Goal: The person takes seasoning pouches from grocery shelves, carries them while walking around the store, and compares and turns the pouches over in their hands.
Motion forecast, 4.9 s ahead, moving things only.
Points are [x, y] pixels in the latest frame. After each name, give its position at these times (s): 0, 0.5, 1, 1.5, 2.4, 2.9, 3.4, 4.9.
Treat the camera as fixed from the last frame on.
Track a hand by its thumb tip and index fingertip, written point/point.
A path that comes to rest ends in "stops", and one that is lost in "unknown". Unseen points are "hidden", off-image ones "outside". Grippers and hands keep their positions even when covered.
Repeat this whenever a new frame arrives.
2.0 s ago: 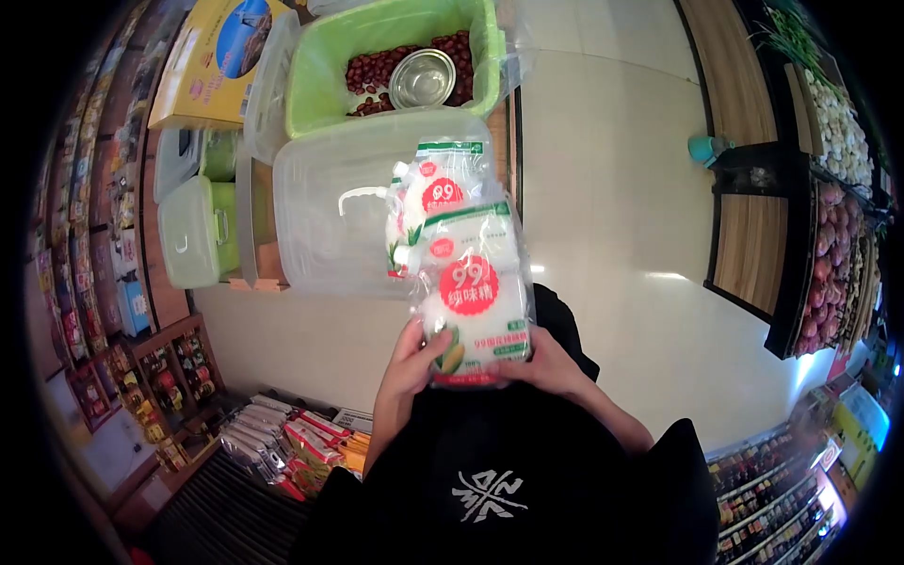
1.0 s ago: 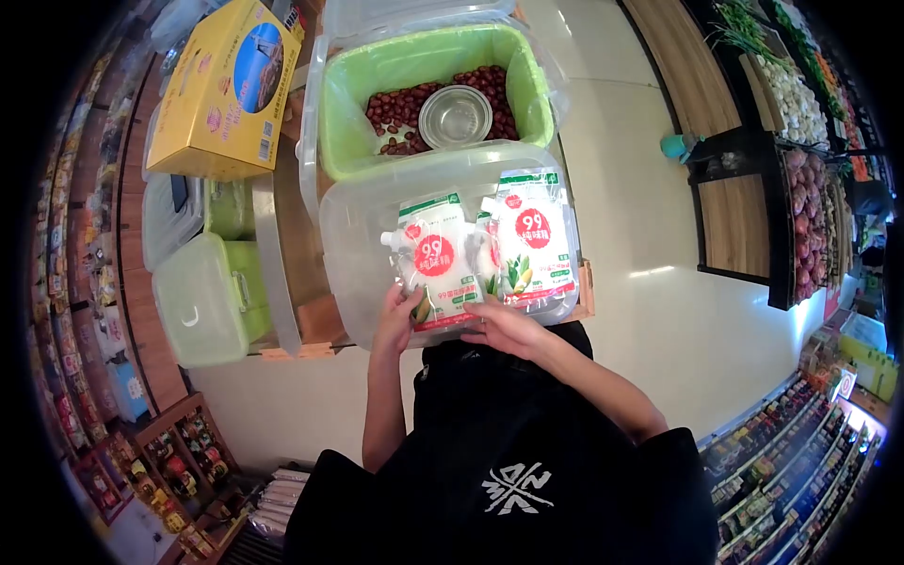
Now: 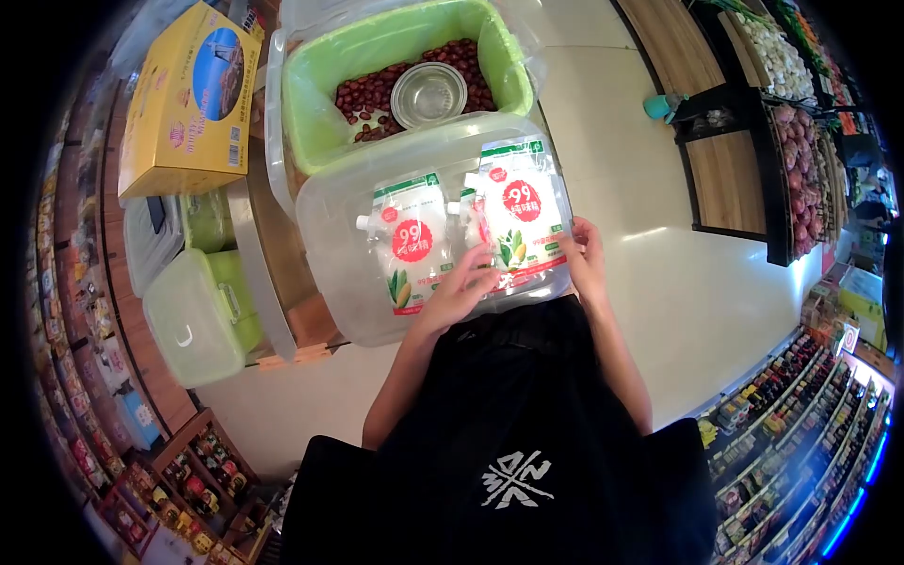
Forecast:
white spouted MSG pouch with red 99 logo: [521, 206] [519, 228] [523, 245] [548, 284] [568, 332] [649, 383] [681, 450] [703, 501]
left hand: [494, 274]/[489, 248] [485, 264]/[478, 245] [484, 268]/[489, 257] [523, 315]/[526, 300] [548, 357]/[553, 331] [637, 424]/[640, 395] [676, 482]/[681, 465] [710, 509]/[712, 505]
right hand: [559, 236]/[574, 221] [559, 249]/[547, 246] [540, 288]/[537, 265] [570, 344]/[574, 305] [581, 385]/[591, 356] [649, 445]/[662, 416] [674, 493]/[692, 474] [696, 530]/[700, 516]

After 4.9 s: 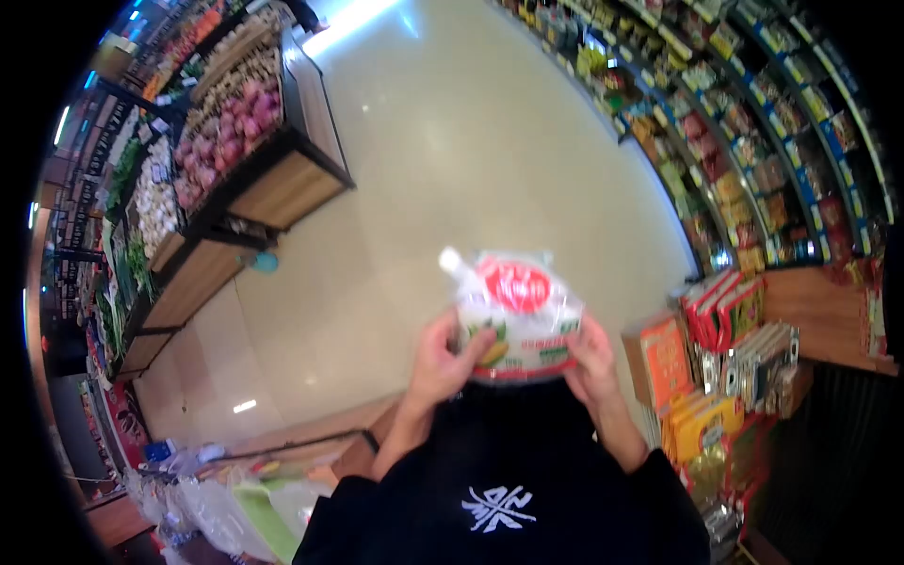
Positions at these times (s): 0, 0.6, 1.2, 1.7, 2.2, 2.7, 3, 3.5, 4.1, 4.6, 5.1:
white spouted MSG pouch with red 99 logo: [517, 299] [525, 169] [587, 99] [623, 66] outside outside outside outside outside outside outside
left hand: [490, 337]/[490, 319] [509, 178]/[509, 182] [578, 93]/[578, 101] [618, 49]/[618, 57] outside outside outside outside outside outside outside
right hand: [573, 338]/[555, 301] [547, 198]/[547, 184] [606, 115]/[604, 111] [639, 75]/[631, 79] outside outside outside outside outside/[657, 1] outside outside

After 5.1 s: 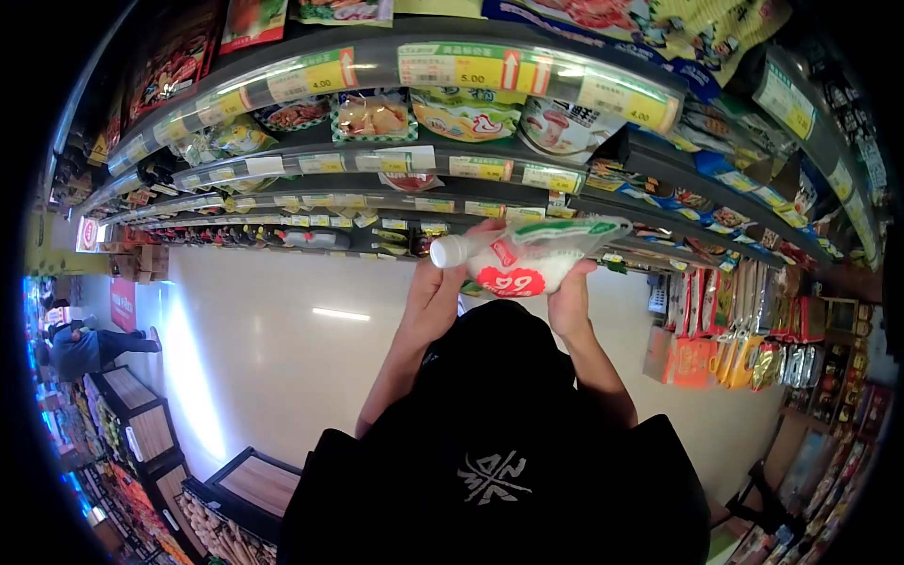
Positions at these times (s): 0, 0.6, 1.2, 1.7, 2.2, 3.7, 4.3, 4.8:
white spouted MSG pouch with red 99 logo: [517, 268] [546, 331] [511, 334] [480, 275] [467, 225] hidden hidden hidden
left hand: [461, 264]/[483, 244] [508, 341]/[521, 312] [471, 331]/[489, 338] [442, 256]/[464, 258] [442, 194]/[457, 198] [476, 182]/[485, 183] [485, 186]/[495, 184] [457, 255]/[468, 260]
right hand: [582, 258]/[539, 236] [607, 317]/[555, 289] [554, 307]/[525, 323] [526, 249]/[513, 277] [488, 216]/[484, 218] [482, 181]/[486, 178] [484, 188]/[490, 181] [484, 285]/[485, 275]

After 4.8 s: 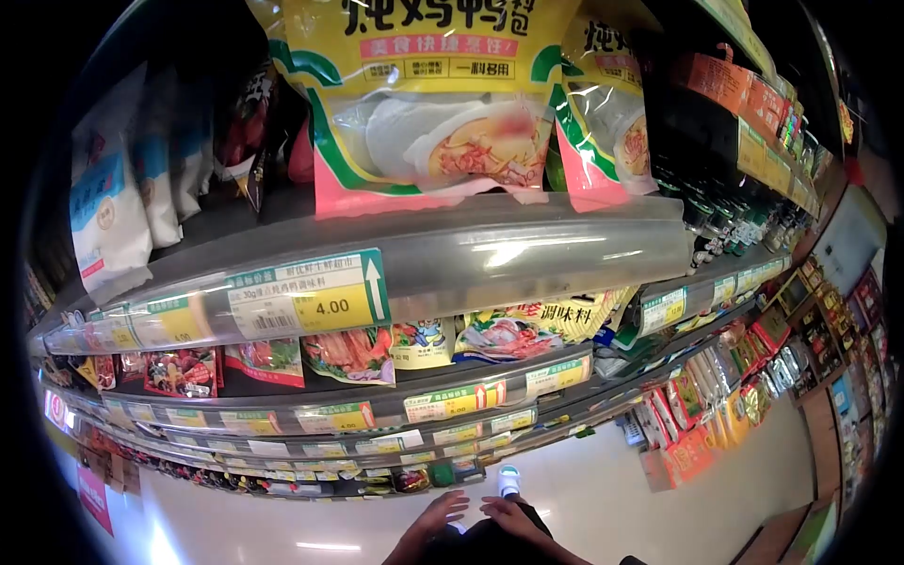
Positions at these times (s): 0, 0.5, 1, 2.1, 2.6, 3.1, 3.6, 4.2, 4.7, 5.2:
left hand: [455, 493]/[463, 493] [457, 504]/[459, 501] [510, 534]/[509, 527] unknown
right hand: [486, 509]/[482, 501] [492, 511]/[488, 501] [548, 535]/[542, 527] unknown

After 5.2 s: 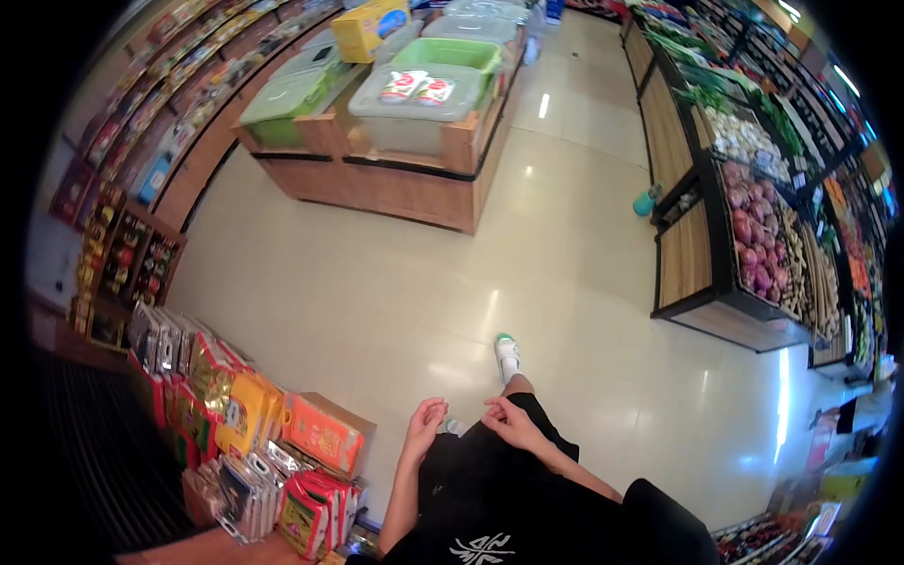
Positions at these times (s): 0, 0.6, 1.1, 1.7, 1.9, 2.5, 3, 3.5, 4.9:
left hand: [441, 408]/[442, 401] [531, 273]/[530, 274] [554, 240]/[552, 239] [469, 176]/[470, 175] [436, 160]/[433, 158] [412, 122]/[409, 115] [426, 89]/[422, 80] [430, 79]/[424, 81] [420, 63]/[425, 68]
right hand: [484, 419]/[486, 405] [565, 282]/[565, 275] [574, 252]/[576, 249] [495, 197]/[500, 196] [462, 181]/[468, 180] [441, 148]/[446, 148] [437, 90]/[451, 86] [437, 77]/[443, 86] [434, 68]/[435, 72]

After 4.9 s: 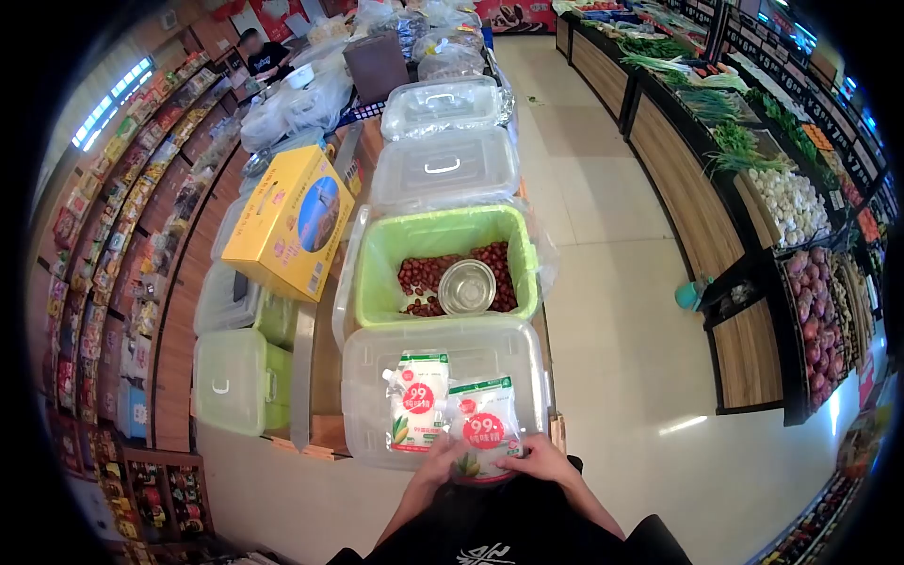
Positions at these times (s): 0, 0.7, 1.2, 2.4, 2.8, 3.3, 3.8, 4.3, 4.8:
white spouted MSG pouch with red 99 logo: [483, 431] [502, 440] [500, 439] [530, 447] [508, 441] [430, 467] [419, 501] outside outside
left hand: [466, 442]/[468, 425] [488, 441]/[490, 438] [487, 436]/[491, 429] [513, 464]/[511, 438] [488, 462]/[485, 438] [423, 530]/[410, 490] [425, 564]/[400, 540] outside outside
right hand: [503, 460]/[502, 453] [519, 442]/[521, 431] [515, 438]/[512, 431] [552, 441]/[550, 421] [513, 483]/[509, 449] [441, 523]/[437, 499] outside/[418, 547] outside outside

